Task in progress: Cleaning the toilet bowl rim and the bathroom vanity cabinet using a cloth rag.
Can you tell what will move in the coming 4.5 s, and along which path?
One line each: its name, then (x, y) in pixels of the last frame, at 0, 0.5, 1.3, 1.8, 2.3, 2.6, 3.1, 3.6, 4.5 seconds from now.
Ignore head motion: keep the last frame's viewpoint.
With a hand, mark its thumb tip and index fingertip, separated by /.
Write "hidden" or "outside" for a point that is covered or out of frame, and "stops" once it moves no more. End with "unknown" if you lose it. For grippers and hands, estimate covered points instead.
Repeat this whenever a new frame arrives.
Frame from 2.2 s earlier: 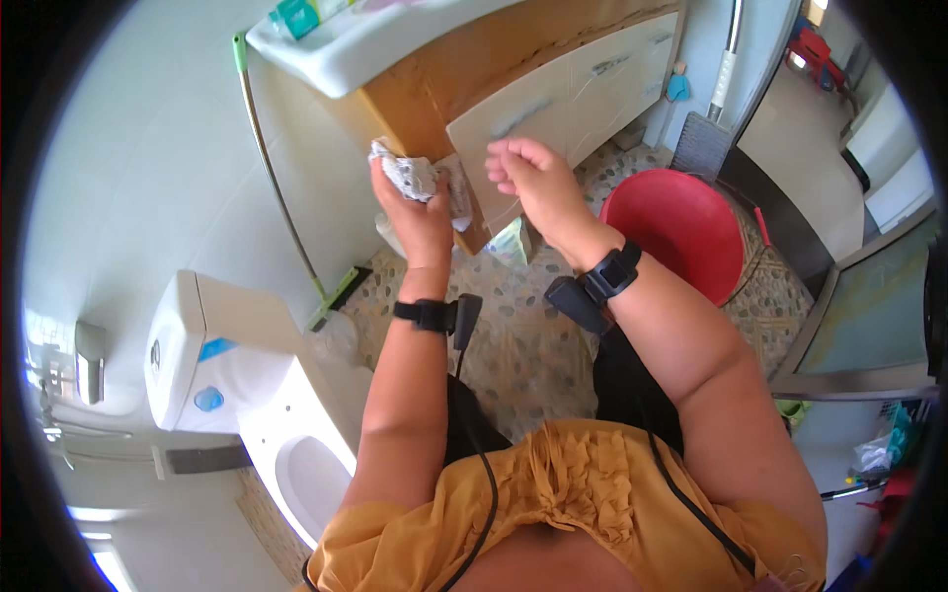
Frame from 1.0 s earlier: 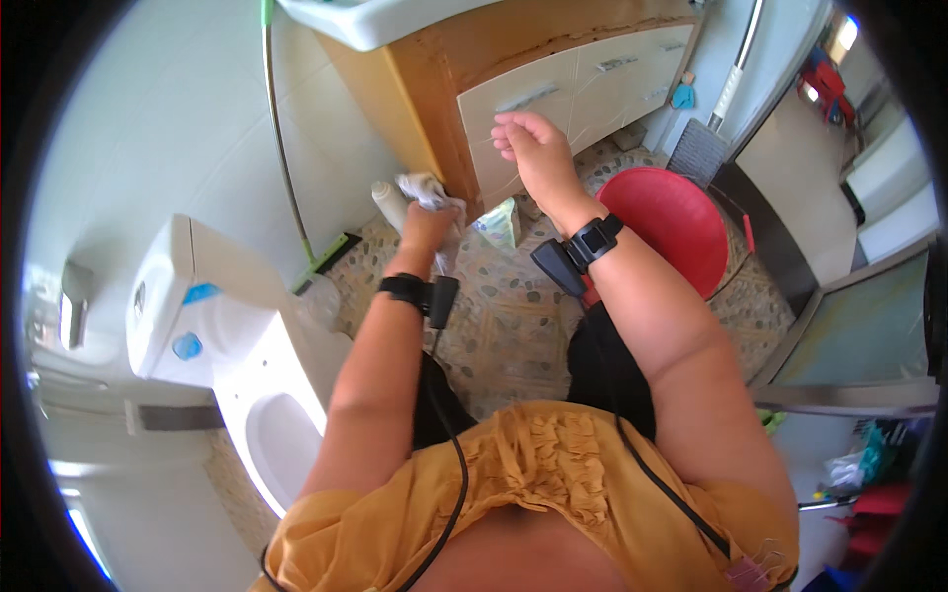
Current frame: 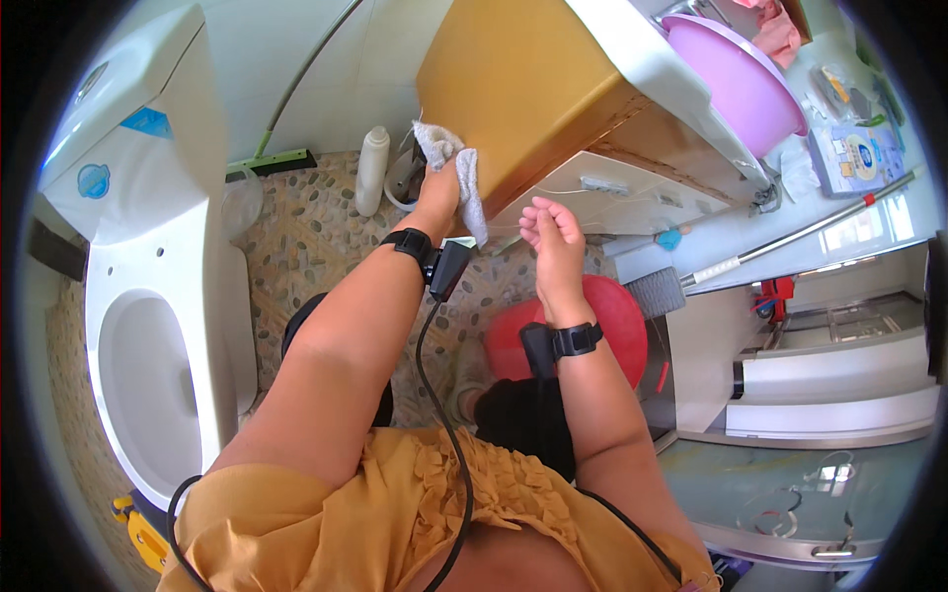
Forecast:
light grey cloth rag: (453, 166) (461, 202) (545, 156) (453, 155) (423, 176) (432, 176) (387, 163) (438, 171) (584, 155)
left hand: (458, 145)/(464, 147) (467, 196)/(473, 192) (549, 165)/(545, 97) (447, 126)/(461, 137) (432, 168)/(423, 184) (430, 150)/(452, 162) (347, 109)/(397, 110) (428, 160)/(462, 155) (462, 143)/(478, 137)
right hand: (544, 205)/(532, 197) (546, 196)/(534, 188) (574, 214)/(563, 204) (559, 204)/(548, 195) (530, 181)/(518, 171) (458, 218)/(474, 175) (423, 240)/(418, 237) (497, 182)/(443, 165) (521, 146)/(531, 142)

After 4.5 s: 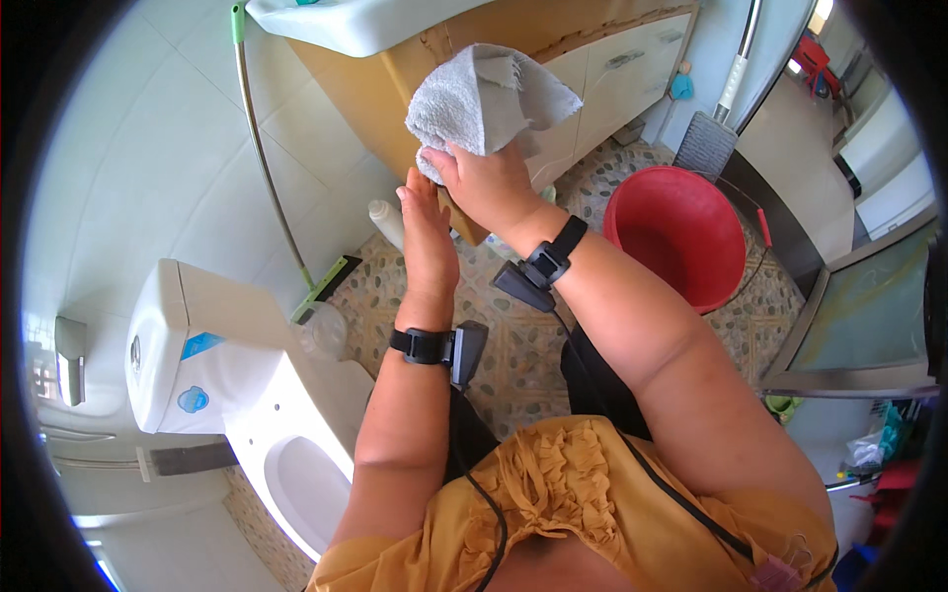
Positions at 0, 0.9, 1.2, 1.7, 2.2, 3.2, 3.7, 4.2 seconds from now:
light grey cloth rag: (483, 104) (508, 200) (493, 112) (458, 134) (483, 207) (471, 120) (488, 163) (535, 138)
left hand: (398, 183)/(419, 159) (419, 179)/(428, 161) (411, 182)/(430, 164) (390, 189)/(422, 172) (456, 219)/(482, 217) (464, 195)/(429, 149) (488, 221)/(467, 180) (499, 228)/(476, 184)
right hand: (425, 150)/(437, 136) (500, 201)/(500, 184) (462, 138)/(475, 111) (432, 177)/(428, 153) (477, 237)/(459, 224) (430, 168)/(421, 135) (458, 213)/(457, 187) (526, 146)/(535, 124)

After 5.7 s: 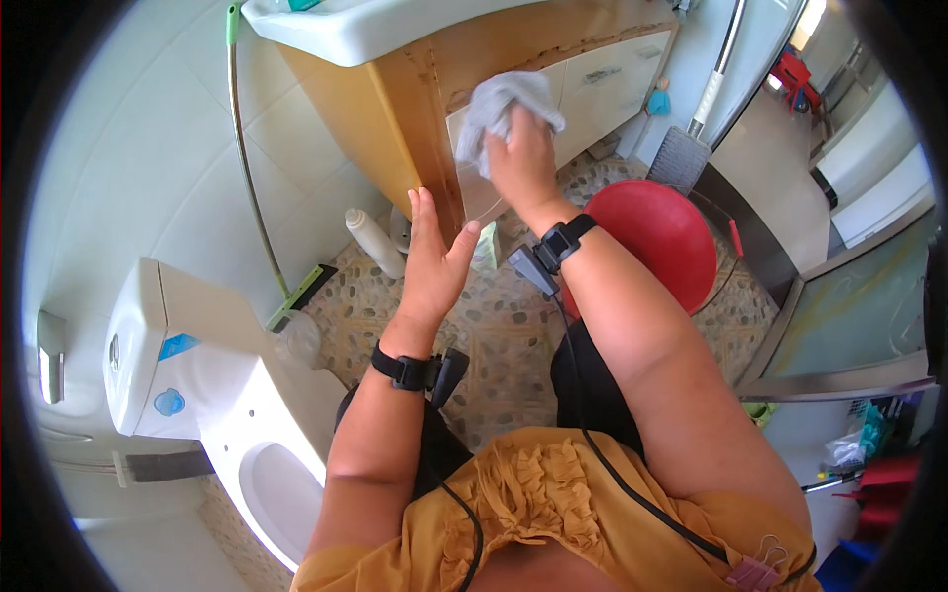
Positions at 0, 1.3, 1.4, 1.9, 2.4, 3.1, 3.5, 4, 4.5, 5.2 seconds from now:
light grey cloth rag: (504, 110) (452, 199) (454, 199) (412, 146) (430, 201) (399, 135) (428, 181) (448, 226) (429, 169) (435, 215)
left hand: (474, 218)/(422, 186) (476, 223)/(409, 176) (460, 218)/(410, 176) (439, 168)/(382, 142) (437, 206)/(412, 194) (424, 150)/(379, 121) (388, 171)/(382, 171) (428, 213)/(427, 219) (444, 183)/(398, 155) (406, 198)/(412, 202)
right hand: (493, 126)/(504, 96) (463, 179)/(435, 181) (470, 159)/(432, 175) (504, 124)/(475, 127) (480, 133)/(467, 126) (477, 143)/(468, 130) (473, 157)/(467, 133) (476, 147)/(470, 129) (475, 156)/(467, 135) (504, 149)/(496, 120)

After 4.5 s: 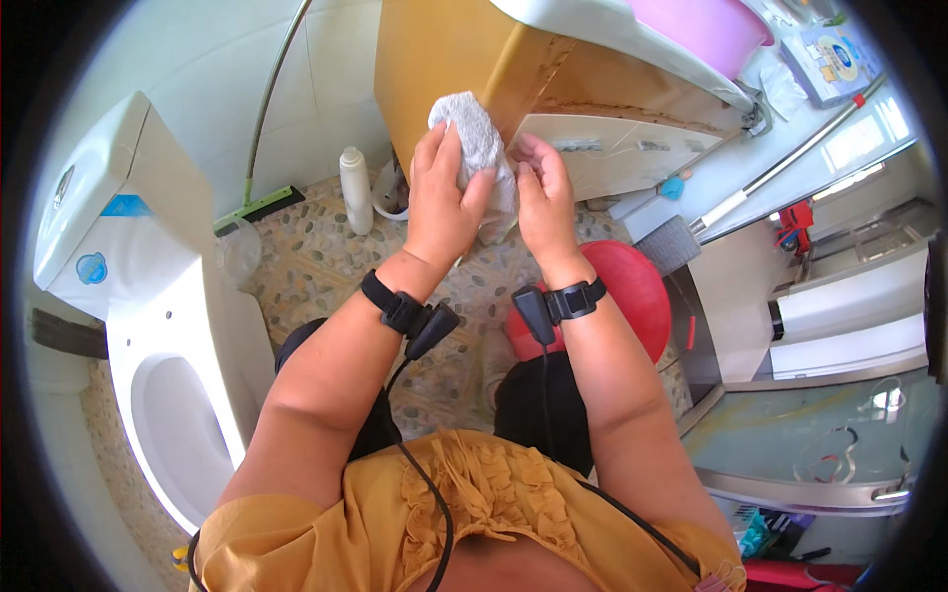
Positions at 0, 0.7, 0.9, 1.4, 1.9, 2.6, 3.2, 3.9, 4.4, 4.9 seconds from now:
light grey cloth rag: (477, 148) (438, 191) (454, 209) (484, 97) (447, 174) (461, 178) (457, 125) (452, 158) (458, 111) (456, 122)
left hand: (483, 169)/(457, 119) (421, 162)/(421, 168) (437, 182)/(433, 184) (489, 136)/(475, 80) (421, 147)/(416, 139) (419, 133)/(444, 124) (474, 151)/(438, 112) (474, 174)/(437, 151) (493, 130)/(447, 95) (487, 132)/(446, 95)
right hand: (521, 159)/(523, 136) (548, 166)/(557, 138) (545, 173)/(557, 141) (537, 172)/(551, 140) (540, 180)/(556, 140) (535, 178)/(552, 139) (532, 181)/(551, 140) (535, 178)/(555, 138) (538, 191)/(553, 142) (538, 188)/(552, 141)

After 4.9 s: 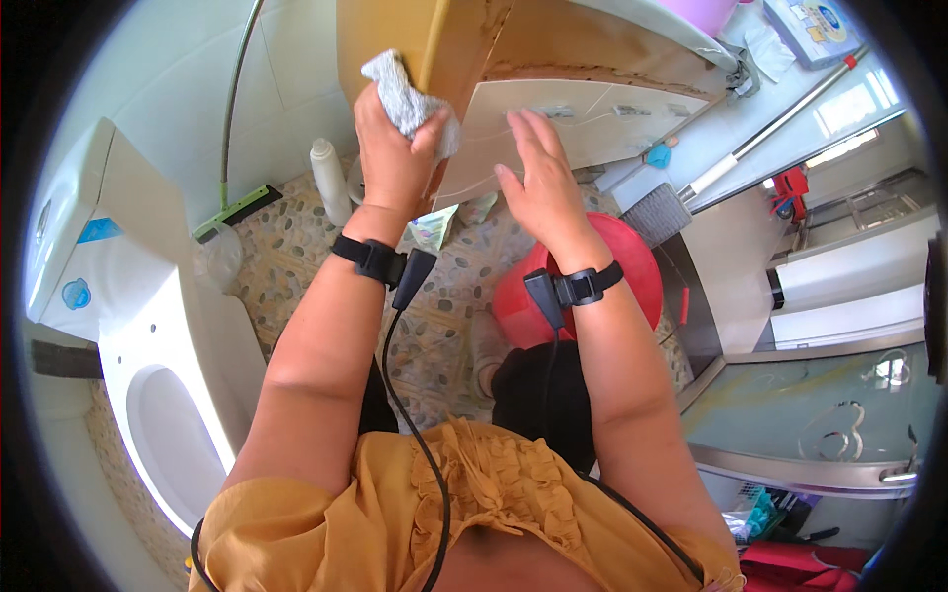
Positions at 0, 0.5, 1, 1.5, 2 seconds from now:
light grey cloth rag: (409, 101) (400, 187) (392, 158) (421, 148) (450, 116)
left hand: (442, 108)/(395, 74) (417, 194)/(392, 175) (409, 147)/(434, 150) (361, 117)/(415, 141) (380, 134)/(404, 143)
right hand: (505, 162)/(515, 111) (498, 160)/(517, 115) (382, 191)/(405, 140) (427, 170)/(428, 128) (464, 138)/(487, 92)

